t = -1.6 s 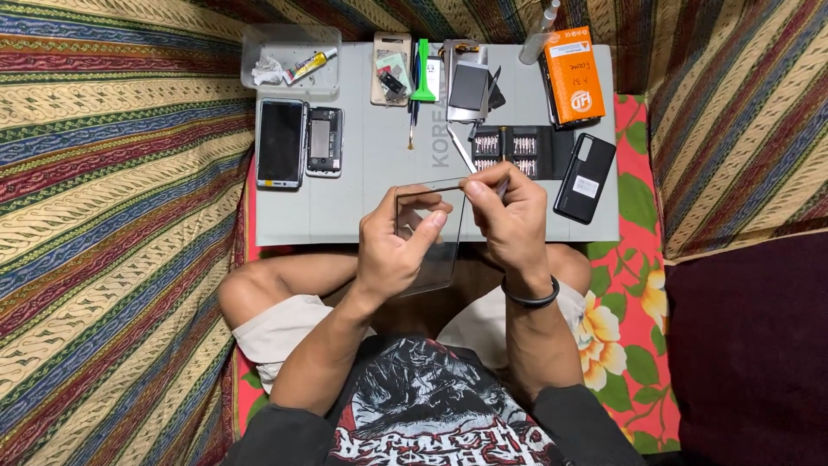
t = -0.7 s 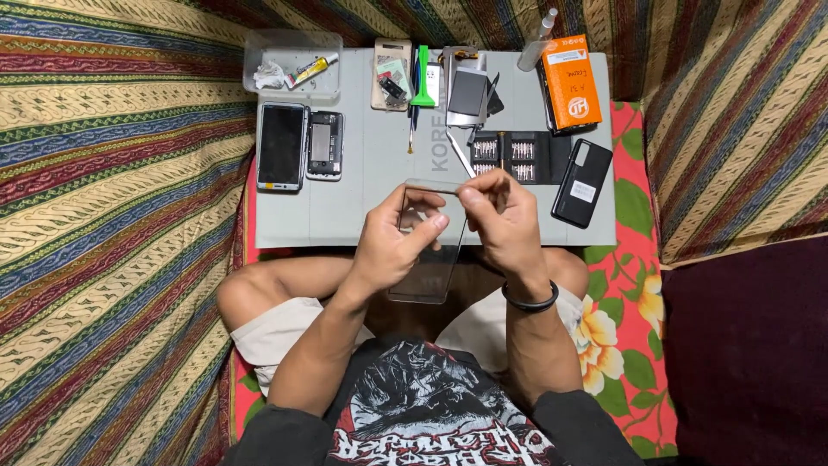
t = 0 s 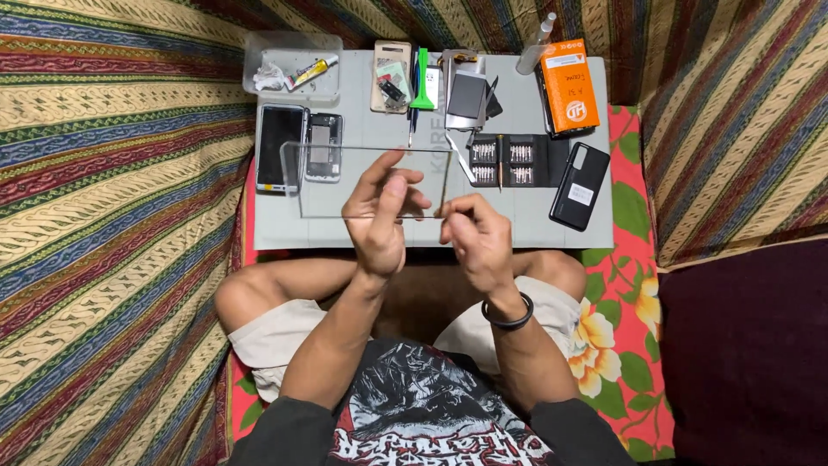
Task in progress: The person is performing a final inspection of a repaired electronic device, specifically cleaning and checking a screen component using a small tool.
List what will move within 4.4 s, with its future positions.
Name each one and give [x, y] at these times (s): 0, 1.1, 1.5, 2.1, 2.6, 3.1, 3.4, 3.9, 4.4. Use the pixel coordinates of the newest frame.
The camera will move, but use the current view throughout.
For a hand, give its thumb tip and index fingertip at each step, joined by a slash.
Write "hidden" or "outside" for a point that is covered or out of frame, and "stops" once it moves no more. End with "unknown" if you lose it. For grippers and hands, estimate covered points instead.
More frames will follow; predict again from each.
clear phone screen glass with black border: [371, 181] [374, 203] [373, 202] [371, 217] [382, 240] [394, 251] [399, 253] [393, 251] [374, 207]
small flat metal scraper tool: hidden [480, 227] [482, 230] [480, 225] [479, 190] [481, 197] hidden hidden hidden
left hand: [396, 182]/[396, 152] [406, 209]/[408, 175] [406, 210]/[408, 176] [409, 213]/[410, 181] [430, 219]/[427, 192] [437, 233]/[446, 204] [442, 238]/[449, 206] [439, 233]/[444, 206] [408, 212]/[398, 177]
right hand: [456, 211]/[444, 215] [478, 201]/[473, 185] [477, 204]/[472, 188] [476, 203]/[472, 187] [473, 189]/[471, 183] [479, 195]/[477, 202] [480, 201]/[483, 214] [474, 203]/[482, 220] [506, 189]/[479, 185]

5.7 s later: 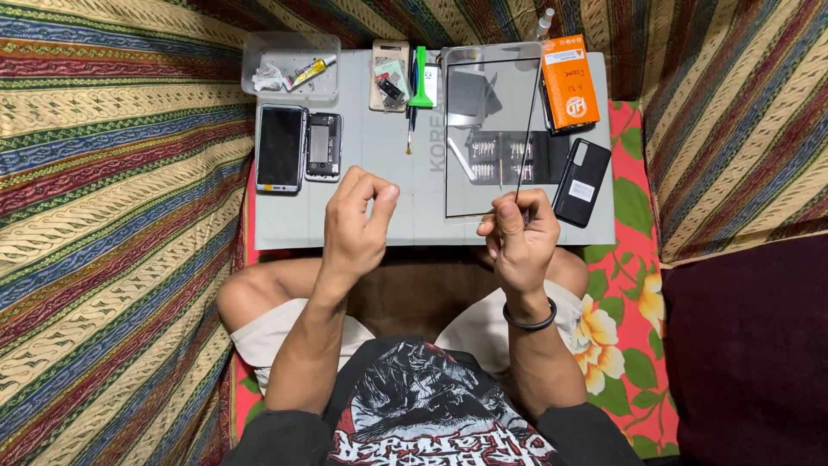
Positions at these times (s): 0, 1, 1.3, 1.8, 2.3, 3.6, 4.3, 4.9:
clear phone screen glass with black border: [489, 135] [451, 179] [442, 179] [432, 199] [432, 202] [488, 156] [468, 153] [495, 141]
left hand: [392, 187]/[395, 203] [404, 162]/[388, 122] [439, 188]/[378, 106] [424, 177]/[403, 127] [391, 156]/[402, 120] [413, 198]/[417, 235] [444, 196]/[432, 193] [468, 235]/[447, 180]
right hand: [510, 199]/[500, 204] [486, 215]/[475, 205] [473, 217]/[463, 206] [459, 233]/[449, 222] [453, 236]/[445, 227] [518, 192]/[511, 194] [495, 190]/[494, 194] [515, 180]/[513, 184]

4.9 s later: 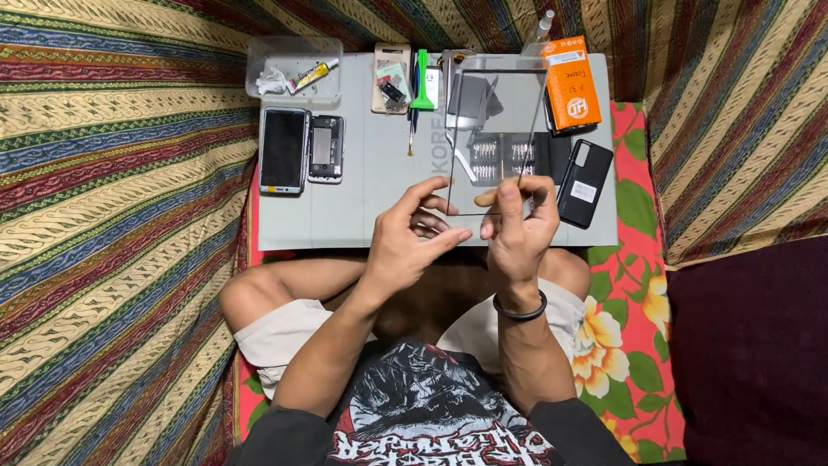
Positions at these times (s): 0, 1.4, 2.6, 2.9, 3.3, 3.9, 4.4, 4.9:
clear phone screen glass with black border: [493, 142] [422, 217] [416, 234] [420, 235] [429, 230] stops
small flat metal scraper tool: [527, 207] [512, 205] [490, 207] stops
left hand: [467, 236]/[446, 181] [430, 188]/[436, 199] [439, 215]/[427, 214] [442, 214]/[430, 216] [447, 208]/[427, 220] stops
right hand: [513, 181]/[511, 185] [480, 192]/[476, 181] [458, 196]/[463, 219] [460, 197]/[465, 216] [462, 197]/[458, 205] stops

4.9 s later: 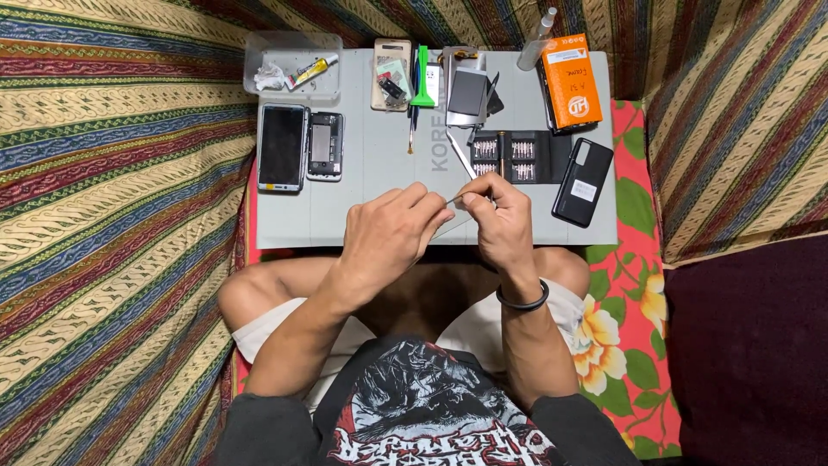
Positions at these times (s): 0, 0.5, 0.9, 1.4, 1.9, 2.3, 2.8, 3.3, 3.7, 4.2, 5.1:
clear phone screen glass with black border: [432, 225] [432, 225] [428, 228] [417, 231] [407, 223] [417, 225] [413, 221] [419, 228] [415, 225] [393, 218] [396, 225]
left hand: [450, 209]/[431, 216] [449, 211]/[432, 219] [444, 210]/[431, 213] [439, 208]/[429, 211] [426, 196]/[420, 201] [441, 200]/[433, 203] [431, 194]/[422, 199] [442, 204]/[432, 209] [436, 202]/[430, 202] [410, 182]/[402, 190] [420, 189]/[411, 190]
right hand: [463, 198]/[454, 202] [463, 198]/[454, 202] [460, 201]/[450, 200] [462, 211]/[449, 203] [470, 212]/[455, 203] [468, 205]/[467, 212] [461, 197]/[453, 198] [461, 191]/[466, 215] [463, 198]/[460, 214] [465, 218]/[447, 188] [463, 191]/[459, 212]

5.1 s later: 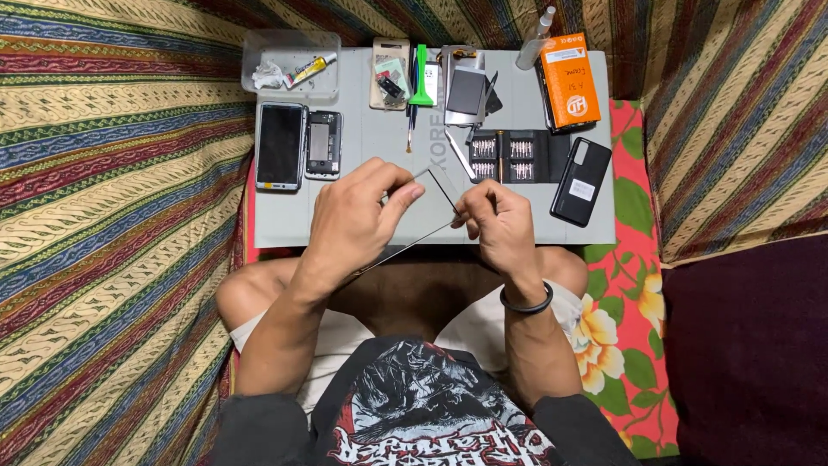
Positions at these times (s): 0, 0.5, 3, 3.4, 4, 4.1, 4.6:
clear phone screen glass with black border: [395, 224] [379, 195] [374, 187] stops
left hand: [419, 188]/[410, 189] [400, 162]/[398, 152] [402, 170]/[399, 162] stops
right hand: [461, 190]/[458, 211] [471, 191]/[447, 175] [422, 199]/[427, 193] [418, 186]/[423, 179] [413, 171]/[418, 164] stops

